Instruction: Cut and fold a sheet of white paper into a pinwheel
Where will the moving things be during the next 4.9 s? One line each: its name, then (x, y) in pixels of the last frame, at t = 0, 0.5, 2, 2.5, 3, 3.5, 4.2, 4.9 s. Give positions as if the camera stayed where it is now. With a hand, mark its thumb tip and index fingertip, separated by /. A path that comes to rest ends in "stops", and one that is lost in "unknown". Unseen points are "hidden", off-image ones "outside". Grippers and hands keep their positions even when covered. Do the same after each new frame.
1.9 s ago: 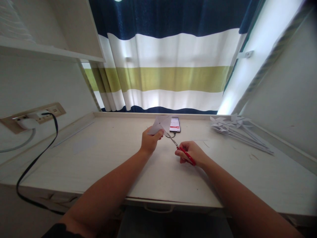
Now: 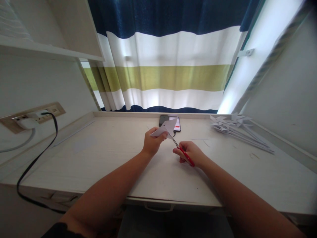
white paper square: (166, 127) (166, 128) (166, 128) (162, 127) (164, 129) (165, 130) (166, 132) (171, 142)
red-handled scissors: (180, 148) (180, 148) (180, 147) (184, 141) (184, 142) (183, 143) (186, 142) (189, 134)
left hand: (167, 133)/(165, 134) (168, 133)/(165, 135) (168, 132)/(165, 133) (163, 133)/(162, 129) (166, 135)/(165, 130) (167, 136)/(167, 130) (166, 131)/(166, 131) (172, 137)/(171, 141)
right hand: (172, 152)/(180, 154) (172, 152)/(180, 154) (173, 150)/(181, 152) (183, 145)/(186, 145) (184, 144)/(186, 145) (184, 146)/(186, 147) (187, 139)/(188, 145) (184, 137)/(184, 134)

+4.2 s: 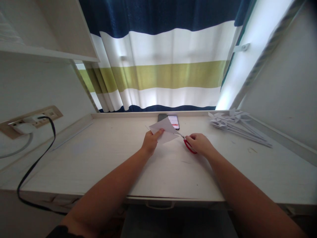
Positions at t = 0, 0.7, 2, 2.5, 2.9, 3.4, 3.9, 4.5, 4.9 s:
white paper square: (164, 130) (170, 140) (174, 143) (173, 142) (174, 142) (174, 142) (177, 146) (159, 124) (154, 119)
red-handled scissors: (185, 139) (187, 132) (187, 134) (187, 133) (187, 133) (187, 133) (187, 133) (196, 129) (180, 145)
left hand: (164, 129)/(164, 130) (170, 135)/(170, 140) (171, 137)/(173, 138) (170, 135)/(171, 135) (169, 135)/(169, 135) (169, 134)/(167, 137) (172, 146)/(171, 141) (160, 127)/(157, 127) (158, 125)/(155, 126)
right hand: (185, 137)/(187, 143) (183, 135)/(183, 132) (181, 138)/(183, 137) (181, 138)/(183, 137) (181, 138)/(183, 137) (181, 137)/(183, 137) (181, 137)/(182, 136) (188, 130)/(191, 132) (173, 149)/(179, 148)

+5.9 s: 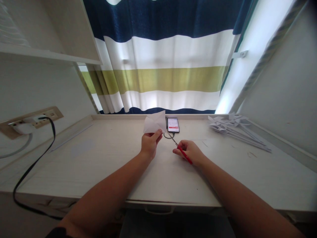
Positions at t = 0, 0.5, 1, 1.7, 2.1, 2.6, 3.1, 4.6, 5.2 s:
white paper square: (156, 122) (157, 123) (158, 123) (159, 123) (159, 123) (158, 124) (160, 125) (162, 129) (163, 127)

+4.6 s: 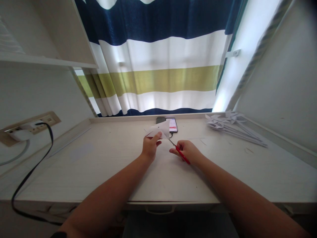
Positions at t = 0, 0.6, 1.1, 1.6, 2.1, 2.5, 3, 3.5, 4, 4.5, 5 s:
white paper square: (159, 130) (160, 128) (161, 128) (162, 128) (162, 128) (163, 129) (149, 126) (163, 137) (169, 142) (172, 144) (172, 144)
red-handled scissors: (178, 149) (178, 149) (178, 148) (178, 148) (178, 149) (177, 148) (183, 141) (197, 141) (203, 146) stops
left hand: (162, 133)/(161, 132) (164, 134)/(162, 134) (164, 134)/(163, 135) (166, 135)/(164, 135) (165, 135)/(164, 135) (166, 136)/(164, 137) (153, 130)/(153, 128) (162, 140)/(160, 142) (167, 143)/(166, 144) (170, 146)/(169, 145) (166, 146)/(165, 143)
right hand: (169, 151)/(178, 153) (169, 151)/(178, 153) (169, 151)/(178, 153) (169, 150)/(178, 153) (169, 151)/(178, 153) (169, 150)/(178, 153) (179, 145)/(184, 145) (195, 141)/(201, 145) (178, 142)/(181, 139) (177, 143)/(177, 140) (177, 144)/(177, 140)

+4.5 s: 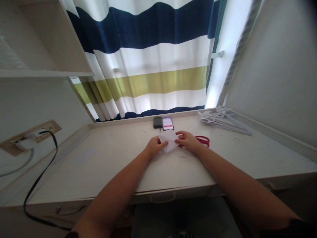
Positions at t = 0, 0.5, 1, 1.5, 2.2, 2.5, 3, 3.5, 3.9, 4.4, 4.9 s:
right hand: (174, 140)/(173, 137) (174, 140)/(173, 137) (175, 140)/(175, 136) (174, 145)/(174, 145) (173, 147)/(171, 145) (174, 148)/(171, 145) (175, 148)/(172, 145) (175, 147)/(172, 145) (175, 147)/(172, 145) (175, 147)/(171, 144) (174, 146)/(170, 144)

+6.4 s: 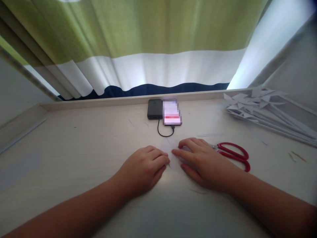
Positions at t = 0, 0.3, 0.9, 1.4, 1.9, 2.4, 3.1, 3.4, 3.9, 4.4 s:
left hand: (165, 166)/(171, 164) (165, 171)/(171, 166) (163, 173)/(170, 168) (162, 175)/(169, 169) (163, 173)/(168, 168) (161, 175)/(169, 168) stops
right hand: (184, 164)/(172, 154) (184, 164)/(173, 155) (184, 164)/(172, 153) (183, 162)/(173, 153) (181, 169)/(169, 161) (182, 171)/(166, 160) (183, 164)/(175, 157) (183, 169)/(170, 160) (183, 171)/(169, 163) (184, 165)/(171, 155)

